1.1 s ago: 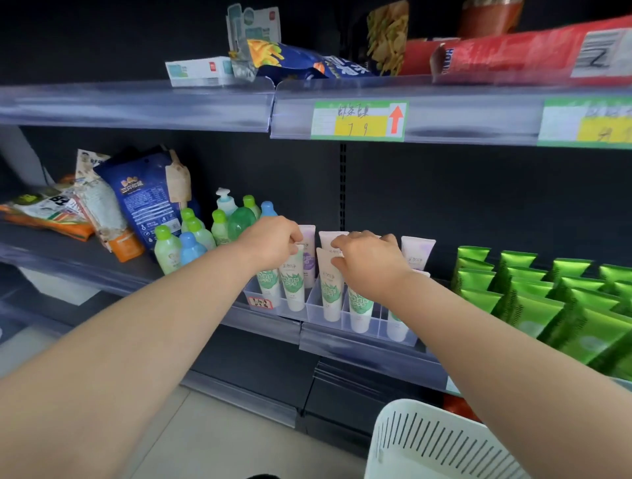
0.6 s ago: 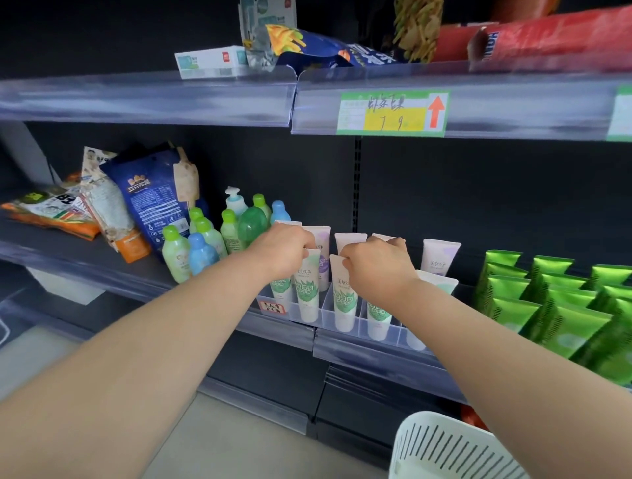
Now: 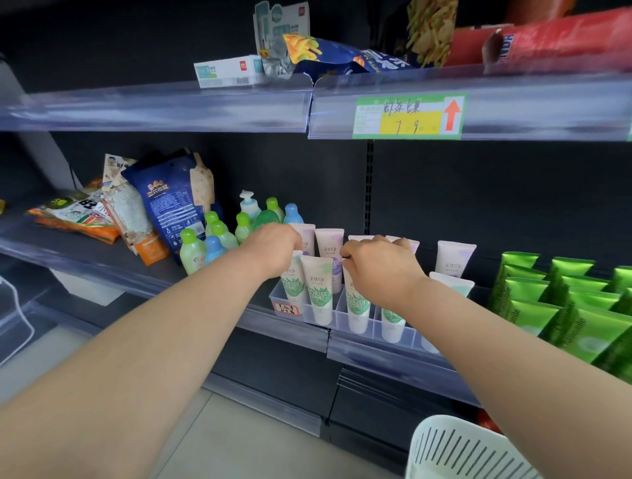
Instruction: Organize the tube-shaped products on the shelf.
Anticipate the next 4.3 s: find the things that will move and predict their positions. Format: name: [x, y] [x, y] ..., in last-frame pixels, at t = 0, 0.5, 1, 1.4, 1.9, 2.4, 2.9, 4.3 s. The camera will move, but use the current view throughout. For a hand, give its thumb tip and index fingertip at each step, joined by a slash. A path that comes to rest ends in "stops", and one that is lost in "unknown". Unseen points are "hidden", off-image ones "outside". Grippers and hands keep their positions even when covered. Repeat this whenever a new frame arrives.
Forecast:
pink tube with purple label: [359, 239] [359, 239] [359, 239] [359, 239] [359, 239] [359, 239] [369, 255] [371, 261]
left hand: [281, 250]/[298, 248] [275, 243]/[296, 241] [317, 225]/[332, 226] [387, 233]/[396, 226] [400, 235]/[411, 234] [391, 236]/[399, 226] [321, 230]/[335, 228] [291, 224]/[306, 224]
right hand: [353, 255]/[347, 251] [363, 254]/[353, 252] [403, 234]/[384, 227] [447, 240]/[431, 226] [464, 244]/[448, 237] [443, 236]/[433, 229] [374, 240]/[376, 240] [358, 228]/[355, 222]

